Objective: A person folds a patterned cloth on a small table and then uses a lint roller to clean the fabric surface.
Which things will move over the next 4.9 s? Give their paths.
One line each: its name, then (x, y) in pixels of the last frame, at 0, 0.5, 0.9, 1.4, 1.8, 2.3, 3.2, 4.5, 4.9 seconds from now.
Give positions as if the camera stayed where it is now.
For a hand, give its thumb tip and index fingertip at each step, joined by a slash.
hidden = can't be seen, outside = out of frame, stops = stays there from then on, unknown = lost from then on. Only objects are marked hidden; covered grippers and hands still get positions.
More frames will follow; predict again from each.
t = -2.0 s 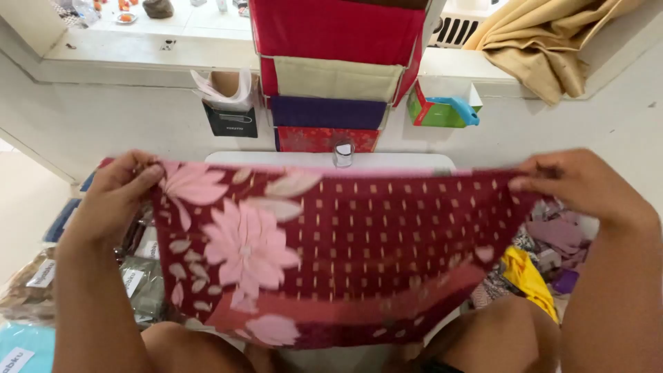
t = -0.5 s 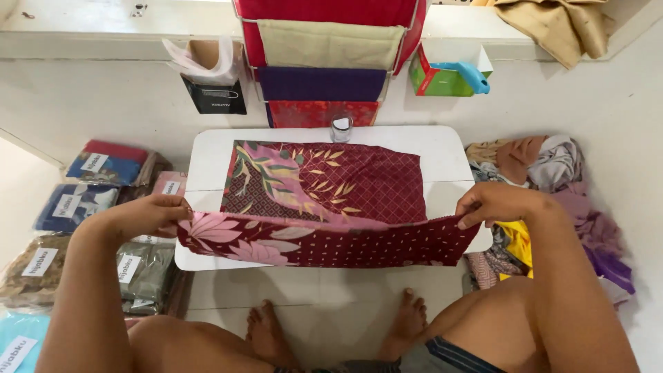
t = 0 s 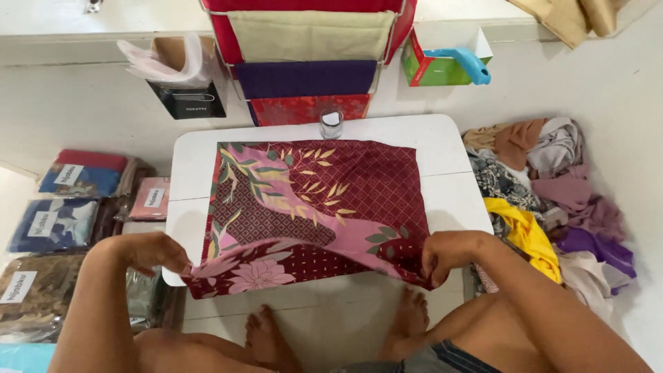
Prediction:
maroon and pink floral cloth: (314, 218) (315, 219) (324, 208) (323, 208) (319, 204) (317, 208) (316, 204) (324, 214) (323, 210)
left hand: (185, 271)/(190, 272) (221, 193)/(232, 174) (246, 156)/(262, 140) (234, 157)/(238, 150) (220, 145)/(224, 142) (218, 148)/(213, 147) (281, 188)/(268, 156) (259, 174)/(257, 167) (251, 161)/(248, 160)
right hand: (437, 286)/(429, 283) (407, 179)/(410, 157) (400, 152)/(391, 135) (404, 154)/(405, 152) (402, 143)/(403, 146) (403, 136)/(406, 143) (356, 176)/(360, 144) (379, 156)/(383, 155) (385, 153)/(388, 156)

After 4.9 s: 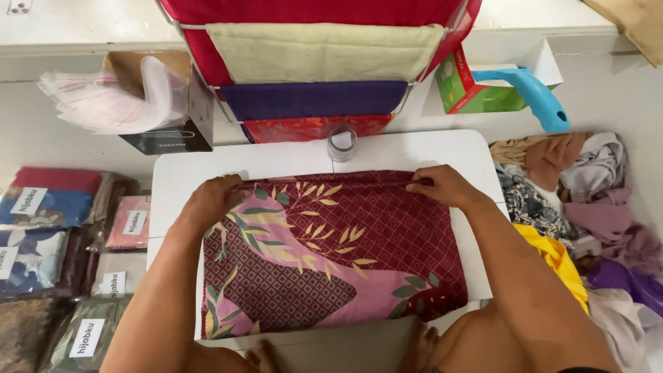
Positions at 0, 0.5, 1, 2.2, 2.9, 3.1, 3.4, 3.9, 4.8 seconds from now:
maroon and pink floral cloth: (331, 251) (330, 246) (330, 247) (330, 247) (331, 241) (339, 253) (343, 280) (333, 257) (332, 273)
left hand: (247, 193)/(243, 189) (231, 181)/(228, 183) (246, 184)/(243, 173) (230, 258)/(218, 251) (266, 342)/(243, 311) (254, 344)/(234, 317) (232, 371)/(230, 362) (209, 360)/(187, 348) outside/(177, 353)
right hand: (408, 188)/(411, 189) (419, 164)/(417, 170) (399, 176)/(399, 160) (426, 248)/(448, 254) (435, 339)/(441, 311) (432, 337)/(437, 322) (452, 353)/(450, 331) (476, 364)/(474, 343) (467, 348)/(485, 322)

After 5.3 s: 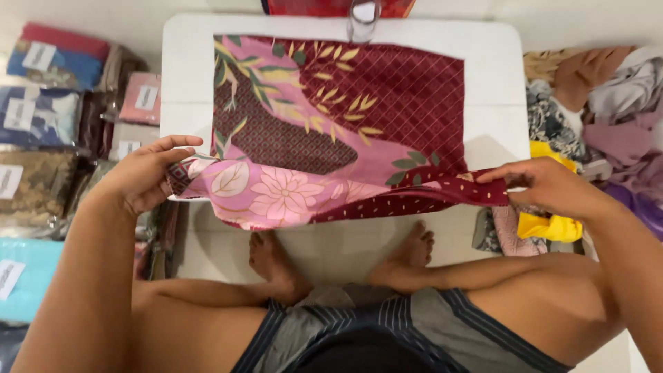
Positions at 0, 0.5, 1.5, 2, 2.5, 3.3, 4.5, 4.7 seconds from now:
maroon and pink floral cloth: (338, 140) (348, 98) (338, 141) (340, 130) (352, 133) (338, 162) (330, 141) (330, 141)
left hand: (190, 151)/(199, 142) (154, 40)/(163, 83) (262, 143)/(251, 122) (361, 105)/(368, 52) (351, 127)/(361, 98) (205, 241)/(190, 244) (207, 99)/(208, 91) (209, 94)/(207, 88)
right hand: (508, 197)/(477, 184) (482, 92)/(523, 77) (460, 107)/(480, 110) (456, 95)/(458, 84) (485, 120)/(490, 110) (531, 215)/(517, 213) (444, 85)/(444, 80) (438, 86)/(442, 84)

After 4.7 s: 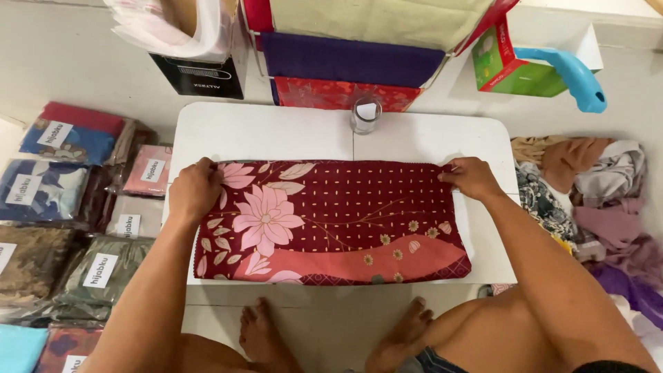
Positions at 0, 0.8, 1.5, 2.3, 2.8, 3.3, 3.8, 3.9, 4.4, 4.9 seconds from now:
blue-handled lint roller: (559, 62) (559, 62) (559, 62) (559, 62) (552, 42) (402, 176) (414, 186) (447, 190) (401, 178) (420, 182)
left hand: (216, 176)/(215, 169) (281, 219)/(277, 174) (270, 269)/(270, 209) (332, 294)/(350, 281) unknown
right hand: (436, 177)/(440, 173) (383, 203)/(384, 165) (392, 236)/(393, 192) (434, 204)/(437, 175) (542, 72)/(567, 33) (439, 184)/(422, 159) (442, 185)/(422, 172) (469, 190)/(450, 175) (426, 176)/(410, 165) (447, 185)/(433, 170)

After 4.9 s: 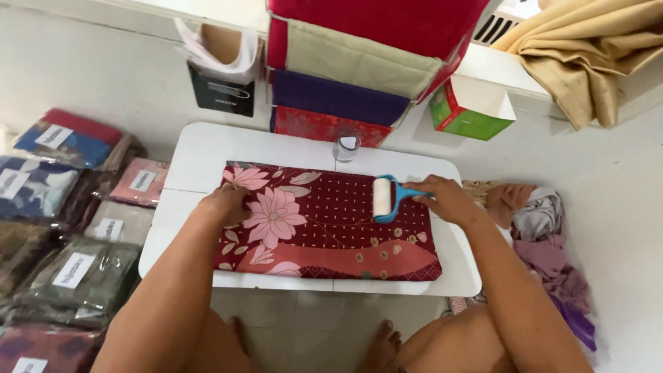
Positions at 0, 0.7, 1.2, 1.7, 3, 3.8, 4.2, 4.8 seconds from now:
blue-handled lint roller: (394, 197) (330, 194) (225, 176) (240, 176) (352, 225) (432, 244) (382, 237) (447, 264)
left hand: (249, 216)/(247, 193) (211, 217)/(216, 201) (187, 210)/(192, 203) (198, 214)/(210, 202) (230, 248)/(238, 206) (237, 245)/(239, 204) (222, 261)/(235, 205) (215, 260)/(235, 204)
right hand: (416, 199)/(404, 187) (350, 193)/(336, 185) (252, 179)/(238, 169) (264, 175)/(251, 165) (372, 229)/(360, 217) (455, 254)/(442, 238) (407, 247)/(394, 230) (469, 275)/(453, 257)

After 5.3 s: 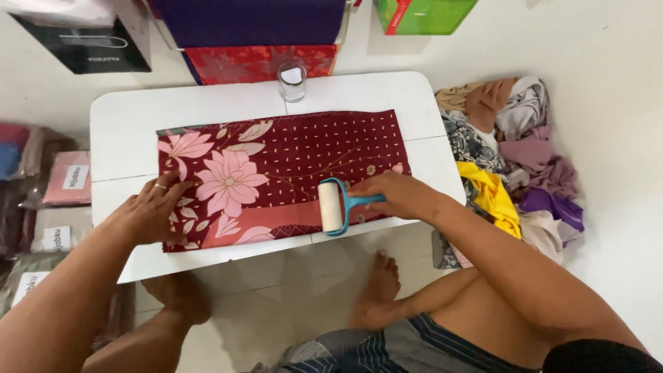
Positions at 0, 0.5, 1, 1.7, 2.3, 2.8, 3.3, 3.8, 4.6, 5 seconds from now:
blue-handled lint roller: (341, 204) (276, 221) (191, 232) (175, 225) (275, 142) (295, 143) (296, 146) (296, 150) (321, 167) (275, 173)
left hand: (186, 242)/(188, 180) (175, 244)/(180, 189) (159, 221)/(177, 190) (161, 222)/(158, 204) (189, 221)/(179, 218) (184, 239)/(172, 223) (177, 226)/(173, 216) (183, 223)/(176, 219) (167, 233)/(153, 226) (185, 244)/(183, 212)
right hand: (369, 206)/(350, 193) (304, 224)/(281, 212) (221, 236)/(199, 224) (203, 220)/(179, 211) (300, 144)/(284, 129) (321, 147)/(307, 132) (319, 149)/(304, 134) (320, 152)/(306, 139) (343, 163)/(327, 154) (302, 168)/(281, 160)

